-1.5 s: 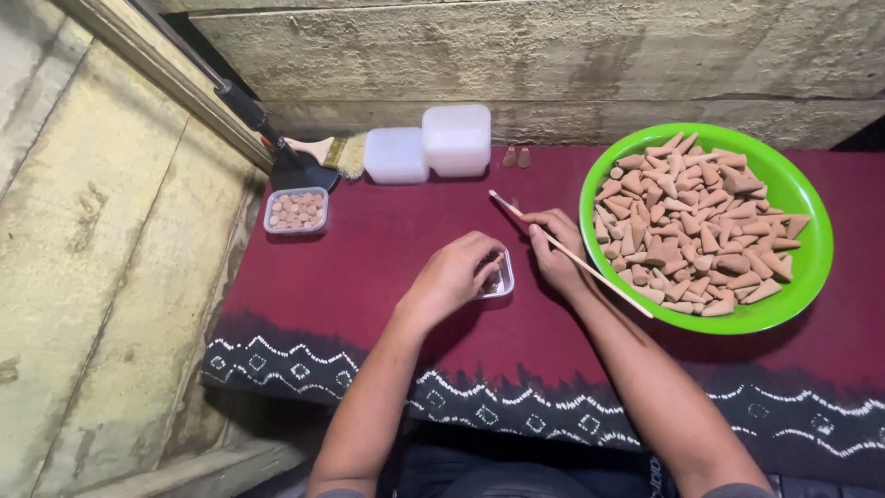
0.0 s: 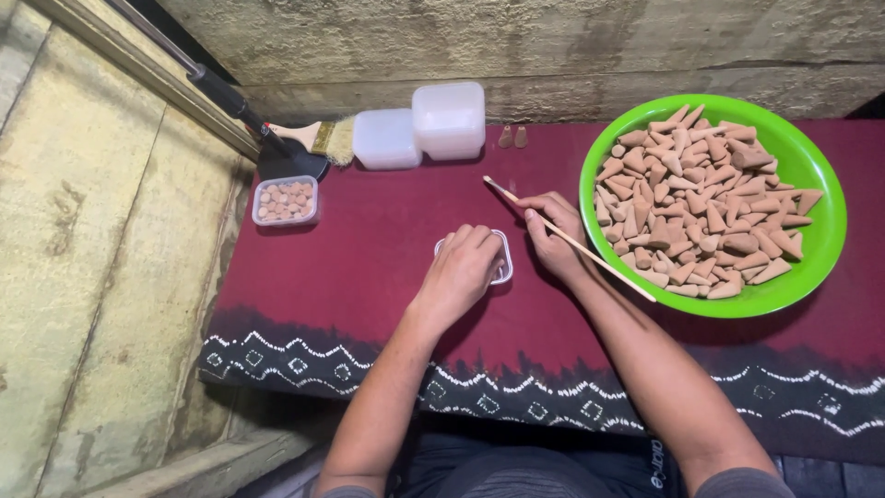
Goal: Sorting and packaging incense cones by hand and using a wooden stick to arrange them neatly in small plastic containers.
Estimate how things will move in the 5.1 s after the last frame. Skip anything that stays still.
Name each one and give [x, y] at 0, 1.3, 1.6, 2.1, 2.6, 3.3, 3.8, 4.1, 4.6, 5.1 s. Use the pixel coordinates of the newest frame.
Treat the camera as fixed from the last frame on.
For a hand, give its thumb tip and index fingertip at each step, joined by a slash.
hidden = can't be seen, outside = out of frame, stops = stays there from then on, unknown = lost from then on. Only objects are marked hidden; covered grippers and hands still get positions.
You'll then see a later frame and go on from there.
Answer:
long thin wooden brush stick: [570, 239] [563, 245] [608, 254] [606, 205] [570, 214] [559, 244] [560, 254] [555, 248] [581, 230] [599, 249]
left hand: [499, 266]/[495, 257] [484, 264]/[486, 252] [475, 288]/[469, 260] [500, 303]/[485, 250] [494, 294]/[484, 254] [492, 290]/[485, 252] [491, 290]/[488, 250] [491, 289]/[489, 246] [492, 288]/[488, 247] [502, 293]/[489, 259]
right hand: [529, 209]/[516, 203] [518, 221]/[505, 205] [559, 202]/[547, 190] [533, 225]/[525, 230] [512, 234]/[506, 238] [501, 255]/[505, 257] [502, 259]/[501, 259] [499, 255]/[502, 258] [513, 248]/[513, 255] [522, 261]/[519, 266]

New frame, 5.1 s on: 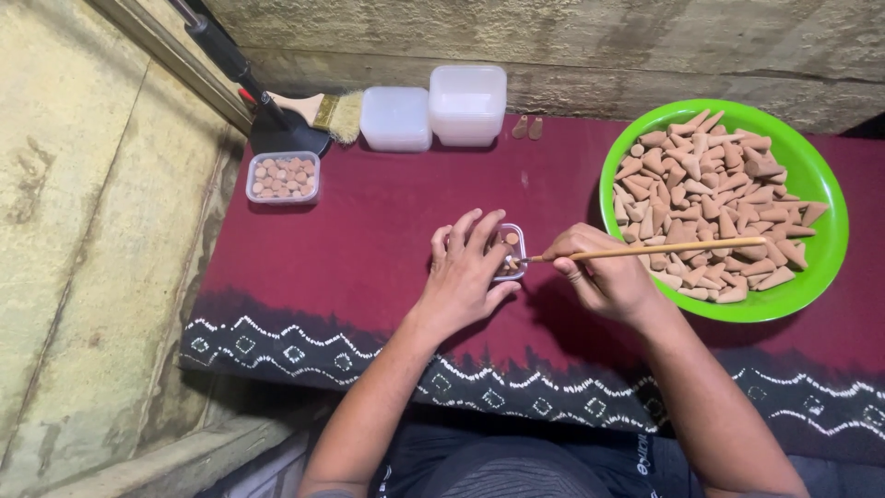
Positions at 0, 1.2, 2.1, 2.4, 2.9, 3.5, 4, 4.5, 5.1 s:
long thin wooden brush stick: [633, 252] [648, 259] [616, 264] [610, 274] [593, 271] [599, 282] [593, 304] [604, 314] [609, 310]
right hand: [552, 260]/[547, 264] [558, 263]/[550, 267] [541, 269]/[535, 273] [538, 272]/[538, 275] [531, 274]/[532, 278] [533, 278]/[531, 283] [530, 284]/[527, 286] [535, 284]/[532, 283] [542, 278]/[538, 274]

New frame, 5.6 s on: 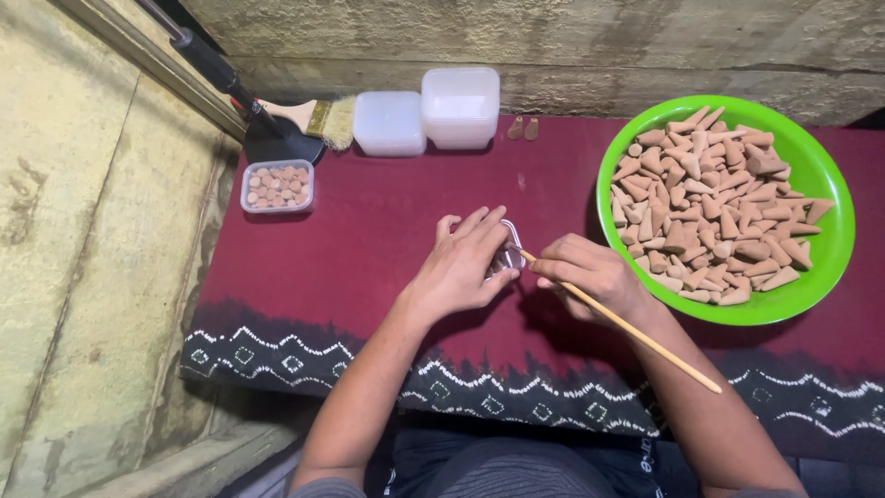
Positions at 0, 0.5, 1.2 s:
long thin wooden brush stick: [608, 313] [620, 311] [556, 284]
right hand: [537, 279]/[532, 274] [544, 276]/[537, 265] [524, 256]/[519, 238]

